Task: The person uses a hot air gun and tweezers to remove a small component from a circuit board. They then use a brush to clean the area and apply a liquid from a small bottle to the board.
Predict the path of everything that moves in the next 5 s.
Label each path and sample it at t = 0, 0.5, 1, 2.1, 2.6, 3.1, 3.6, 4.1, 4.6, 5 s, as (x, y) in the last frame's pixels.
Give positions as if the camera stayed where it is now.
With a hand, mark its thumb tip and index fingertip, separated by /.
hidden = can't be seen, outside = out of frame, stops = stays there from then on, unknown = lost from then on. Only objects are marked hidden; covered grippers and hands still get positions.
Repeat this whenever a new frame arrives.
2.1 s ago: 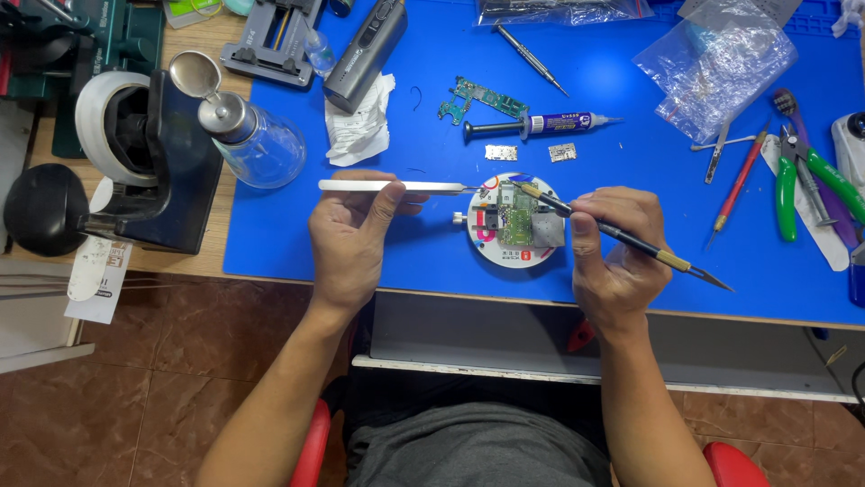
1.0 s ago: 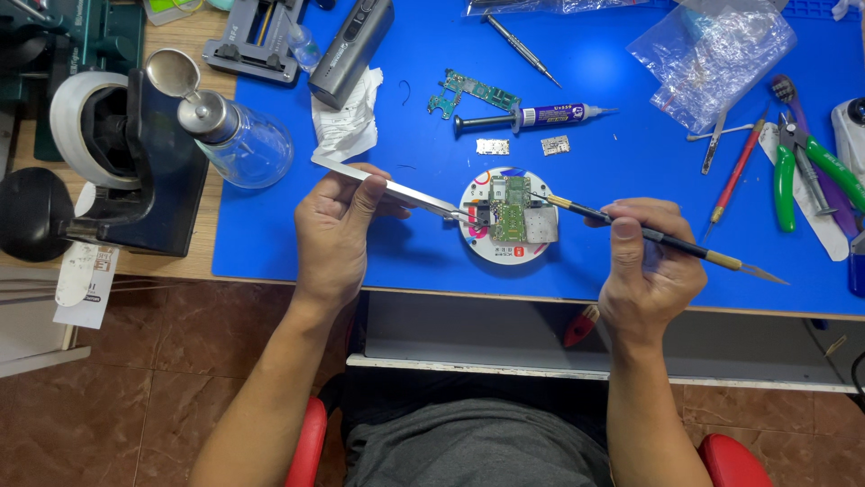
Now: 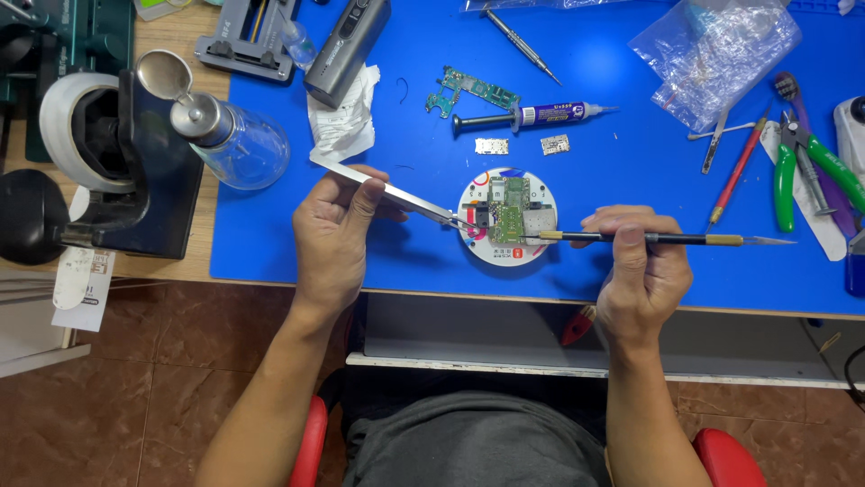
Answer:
metal tweezers: (388, 189) (386, 186) (383, 172) (402, 142) (401, 140) (398, 139) (390, 139) (392, 138) (452, 96) (495, 95)
black and gold precision knife: (646, 238) (644, 233) (638, 232) (555, 262) (551, 262) (552, 261) (598, 251) (643, 196) stops
left hand: (375, 180)/(387, 182) (379, 177)/(389, 180) (377, 163)/(387, 166) (401, 125)/(406, 125) (402, 124)/(408, 124) (396, 122)/(404, 123) (383, 120)/(393, 123) (384, 120)/(394, 121) (454, 88)/(454, 82) (503, 86)/(499, 80)
right hand: (636, 222)/(602, 235) (635, 217)/(603, 232) (623, 215)/(596, 225) (529, 258)/(524, 244) (523, 255)/(520, 241) (524, 256)/(520, 242) (575, 235)/(566, 225) (623, 175)/(615, 170) (626, 171)/(617, 166) (630, 172)/(617, 166)

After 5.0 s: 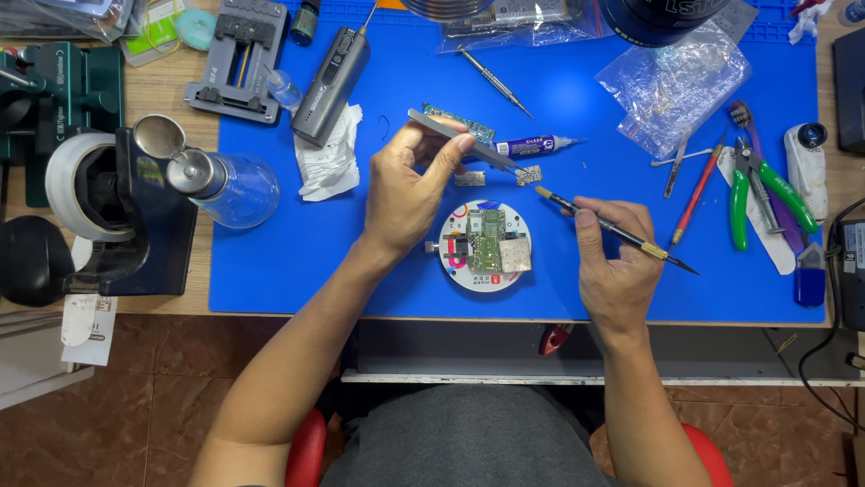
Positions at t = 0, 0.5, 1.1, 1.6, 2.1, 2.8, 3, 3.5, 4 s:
metal tweezers: (465, 142) (472, 146) (470, 146) (473, 148) (475, 148) (426, 147) (396, 182) (385, 217) (388, 221)
black and gold precision knife: (605, 225) (605, 224) (612, 225) (609, 224) (614, 226) (621, 239) (605, 257) (578, 261) (572, 259)
left hand: (471, 136)/(469, 127) (481, 142)/(479, 135) (481, 143)/(478, 135) (484, 145)/(481, 137) (484, 143)/(481, 136) (425, 142)/(434, 130) (391, 170)/(402, 162) (376, 206)/(386, 199) (381, 211)/(393, 204)
right hand: (590, 207)/(580, 200) (590, 206)/(579, 199) (596, 207)/(587, 200) (593, 206)/(584, 200) (599, 208)/(588, 202) (602, 221)/(589, 221) (585, 240)/(571, 244) (557, 246)/(551, 247) (551, 245)/(544, 246)

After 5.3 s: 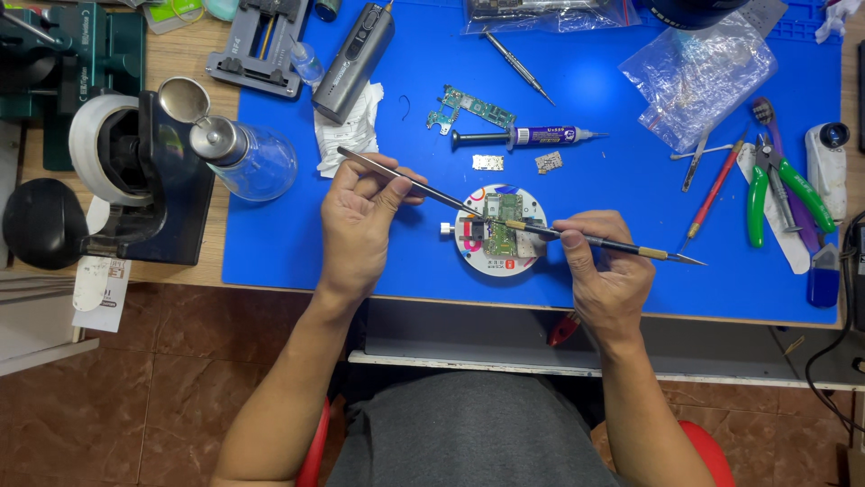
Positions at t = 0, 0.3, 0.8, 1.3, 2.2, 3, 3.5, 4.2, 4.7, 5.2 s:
metal tweezers: (412, 184) (414, 182) (416, 183) (414, 180) (483, 108) (485, 111) (487, 112) (476, 107) (398, 168) (404, 217)
black and gold precision knife: (591, 241) (590, 241) (591, 241) (597, 241) (679, 226) (657, 213) (634, 195) (635, 197) (634, 194) (605, 193)
left hand: (405, 176)/(395, 164) (409, 175)/(398, 163) (413, 177)/(404, 165) (412, 174)/(401, 162) (495, 104)/(487, 90) (497, 107)/(489, 89) (493, 101)/(492, 89) (480, 98)/(477, 81) (413, 187)/(407, 177) (428, 260)/(422, 225)
right hand: (571, 226)/(563, 226) (571, 226)/(563, 226) (572, 227)/(563, 226) (580, 226)/(571, 227) (673, 207)/(657, 203) (648, 192)/(637, 188) (619, 173)/(609, 171) (628, 176)/(615, 174) (680, 203)/(643, 174) (776, 211)/(774, 192)

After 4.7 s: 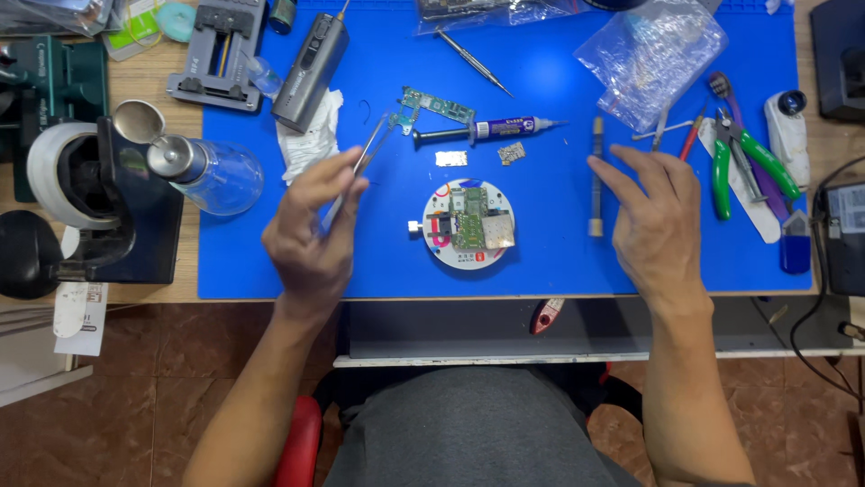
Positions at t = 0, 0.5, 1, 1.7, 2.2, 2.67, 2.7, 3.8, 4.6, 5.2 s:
metal tweezers: (355, 170) (372, 220) (339, 220) stops
black and gold precision knife: (596, 177) (569, 173) stops
small clear dropper bottle: (265, 77) (265, 77) (265, 77) (265, 77) (257, 69) (248, 62) (246, 60) (344, 222) (395, 239) (409, 250)
white cotton swab: (662, 130) (662, 130) (662, 130) (669, 130) (704, 120) (657, 148) (657, 148) (643, 143) (568, 197) (513, 242)
left hand: (365, 188)/(356, 178) (395, 259)/(384, 225) (382, 257)/(366, 225) (326, 240)/(326, 222) (274, 86)/(187, 27) (261, 61)/(232, 29) (259, 58)/(229, 27) (356, 228)/(349, 194) (409, 255)/(395, 215) (443, 268)/(431, 233)
right hand: (637, 182)/(598, 156) (731, 182)/(728, 164) (714, 136)/(711, 129) (679, 126)/(680, 124) (728, 104)/(730, 105) (689, 138)/(688, 132) (683, 138)/(684, 135) (653, 155)/(660, 162) (572, 192)/(567, 184) (518, 245)/(513, 230)

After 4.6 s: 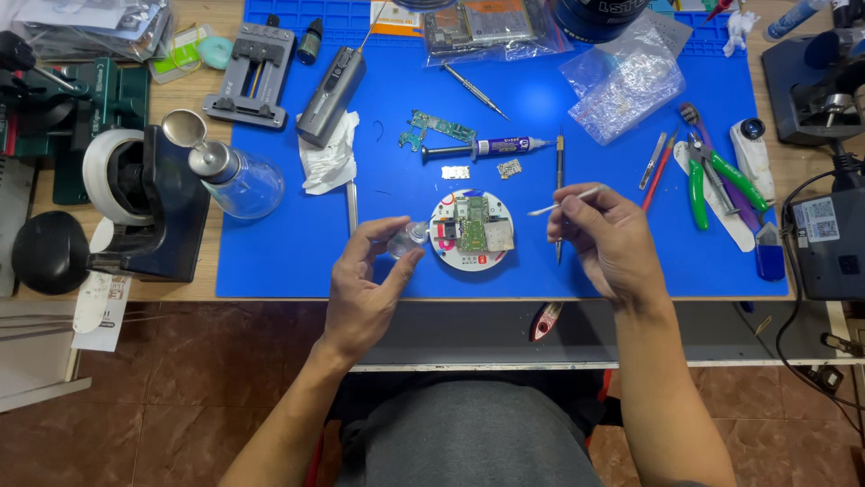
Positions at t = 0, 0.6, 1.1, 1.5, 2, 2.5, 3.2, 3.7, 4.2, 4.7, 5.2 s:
small clear dropper bottle: (407, 239) (420, 248) (429, 259) (426, 261) (433, 240) (434, 236) (446, 241) (437, 242) (441, 248) (449, 247) (436, 245)
white cotton swab: (561, 204) (514, 239) (484, 258) (481, 255) (506, 232) (534, 209) (505, 226) (487, 249) (492, 242) (507, 237) (490, 242)
left hand: (418, 254)/(407, 218) (450, 264)/(439, 233) (468, 258)/(471, 257) (473, 248)/(472, 239) (441, 250)/(440, 218) (444, 247)/(443, 216) (451, 252)/(456, 227) (442, 252)/(446, 223) (446, 257)/(454, 228) (449, 257)/(458, 231) (442, 259)/(445, 230)
right hand: (564, 201)/(560, 196) (517, 244)/(513, 232) (490, 261)/(484, 251) (488, 260)/(485, 255) (518, 236)/(523, 235) (545, 225)/(536, 221) (521, 230)/(520, 224) (503, 254)/(499, 249) (500, 255)/(498, 250) (522, 244)/(513, 236) (505, 255)/(502, 249)

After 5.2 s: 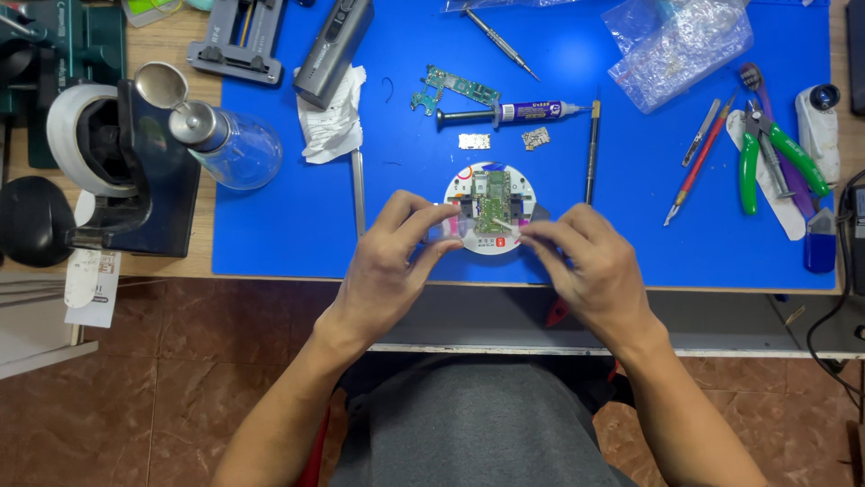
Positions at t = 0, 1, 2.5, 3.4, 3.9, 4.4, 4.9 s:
small clear dropper bottle: (450, 227) (427, 207) stops
white cotton swab: (511, 226) (509, 237) (503, 216) (499, 208) (499, 216) (497, 228) (503, 227)
left hand: (457, 244)/(462, 212) (447, 215)/(442, 178) (438, 214)/(421, 181) stops
right hand: (527, 239)/(524, 234) (523, 243)/(521, 239) (510, 230)/(513, 228) (510, 226)/(513, 225) (512, 230)/(511, 229) (508, 242)/(511, 240) (512, 238)/(516, 237)

